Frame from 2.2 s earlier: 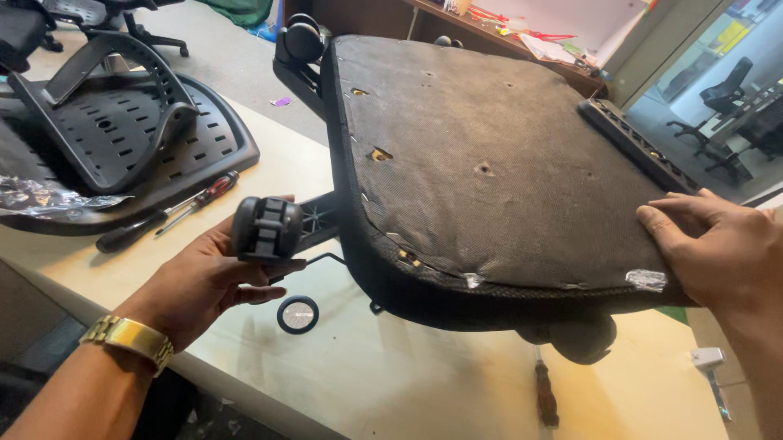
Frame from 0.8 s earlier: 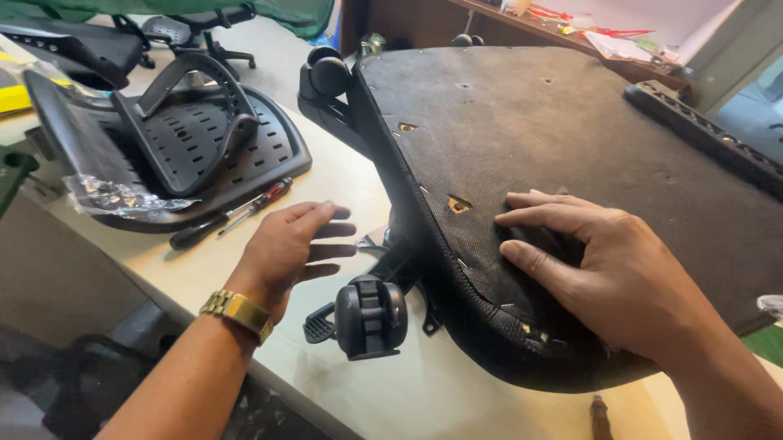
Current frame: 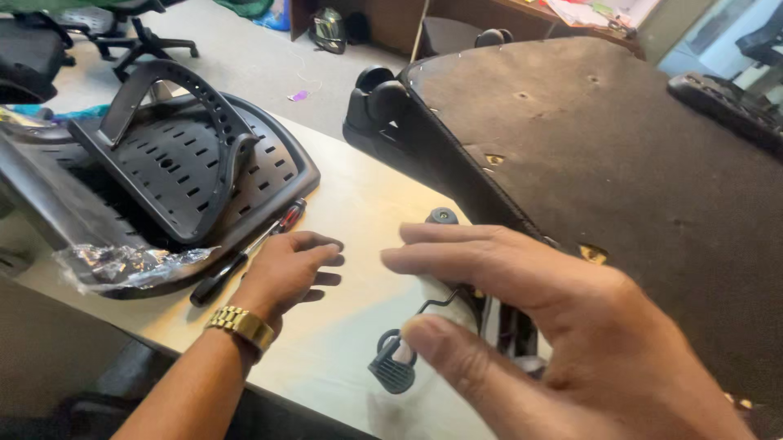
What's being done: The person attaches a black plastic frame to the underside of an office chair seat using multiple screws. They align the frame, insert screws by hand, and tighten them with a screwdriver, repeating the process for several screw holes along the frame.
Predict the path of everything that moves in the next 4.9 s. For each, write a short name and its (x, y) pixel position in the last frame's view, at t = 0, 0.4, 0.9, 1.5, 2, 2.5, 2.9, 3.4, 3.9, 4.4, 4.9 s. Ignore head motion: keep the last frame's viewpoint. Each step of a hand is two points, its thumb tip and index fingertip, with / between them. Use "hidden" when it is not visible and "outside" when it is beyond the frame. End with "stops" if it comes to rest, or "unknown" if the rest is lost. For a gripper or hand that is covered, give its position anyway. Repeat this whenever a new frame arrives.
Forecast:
black plastic armrest frame: (165, 153) (165, 153) (169, 174) (175, 170) (243, 210) (251, 225) (283, 237) (334, 262) (403, 290) (542, 293) (566, 258)
left hand: (338, 250)/(345, 253) (240, 255)/(240, 237) (245, 270)/(225, 252) (249, 217)/(239, 216) (296, 321)/(289, 292) (264, 325)/(202, 212) (196, 164)/(264, 172) (308, 176)/(338, 200) (427, 208)/(407, 236) (522, 208)/(502, 259) (531, 186)/(484, 227)
right hand: (411, 334)/(405, 272) (284, 300)/(299, 276) (286, 300)/(296, 298) (276, 217)/(269, 228) (293, 262)/(319, 202) (333, 283)/(305, 270) (394, 345)/(343, 338) (448, 419)/(364, 436) outside outside outside/(775, 436)

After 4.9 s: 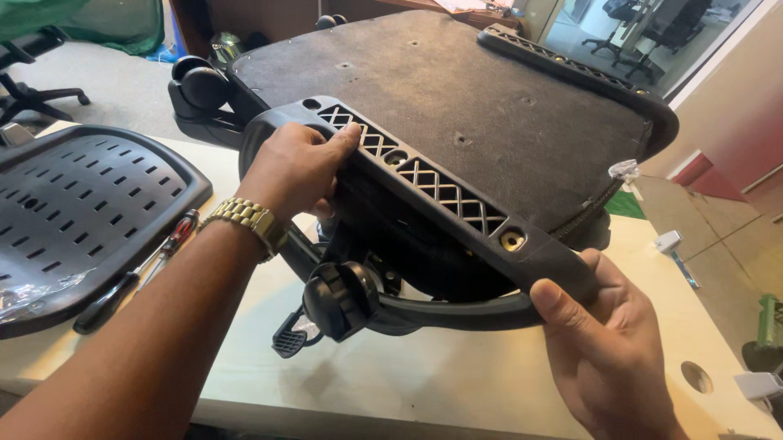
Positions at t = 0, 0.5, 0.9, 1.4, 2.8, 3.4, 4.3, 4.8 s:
black padded chair seat: (455, 128) (455, 128) (455, 128) (455, 128) (450, 141) (466, 150) (460, 137) (476, 138)
black plastic armrest frame: (401, 183) (396, 180) (387, 173) (360, 168) (289, 165) (302, 161) (331, 150) (331, 150)
left hand: (356, 127)/(334, 174) (314, 130)/(326, 160) (328, 119)/(339, 149) (316, 111)/(325, 157) (285, 137)/(252, 128) (311, 158)/(266, 108) (461, 169)/(413, 135) (465, 164)/(421, 132)
right hand: (554, 293)/(552, 274) (522, 309)/(550, 289) (493, 305)/(533, 304) (466, 301)/(486, 300) (446, 269)/(461, 304) (502, 324)/(509, 347) (552, 287)/(555, 273) (507, 232)/(506, 219)

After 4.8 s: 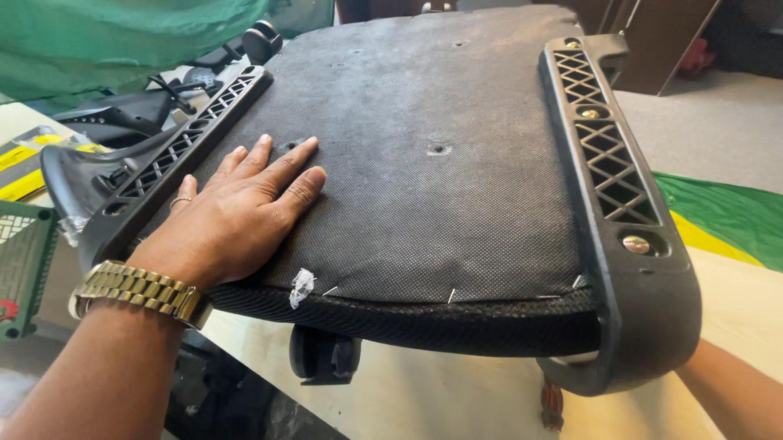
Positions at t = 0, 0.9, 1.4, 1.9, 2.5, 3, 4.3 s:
black plastic armrest frame: (171, 153) (171, 153) (171, 153) (235, 171) (201, 172) (219, 174) (222, 166)
brass-colored screw: hidden (672, 350) (567, 282) (315, 117) (194, 227) (174, 227) (199, 218)
left hand: (316, 182)/(311, 141) (305, 182)/(307, 135) (182, 134)/(201, 106) (207, 169)/(248, 134) (191, 217)/(231, 134) (199, 217)/(244, 135) (254, 133)/(288, 99)
right hand: (566, 276)/(576, 259) (647, 339)/(647, 356) outside (305, 147)/(327, 144) (196, 232)/(194, 222) (178, 229)/(171, 225) (166, 315)/(203, 220)

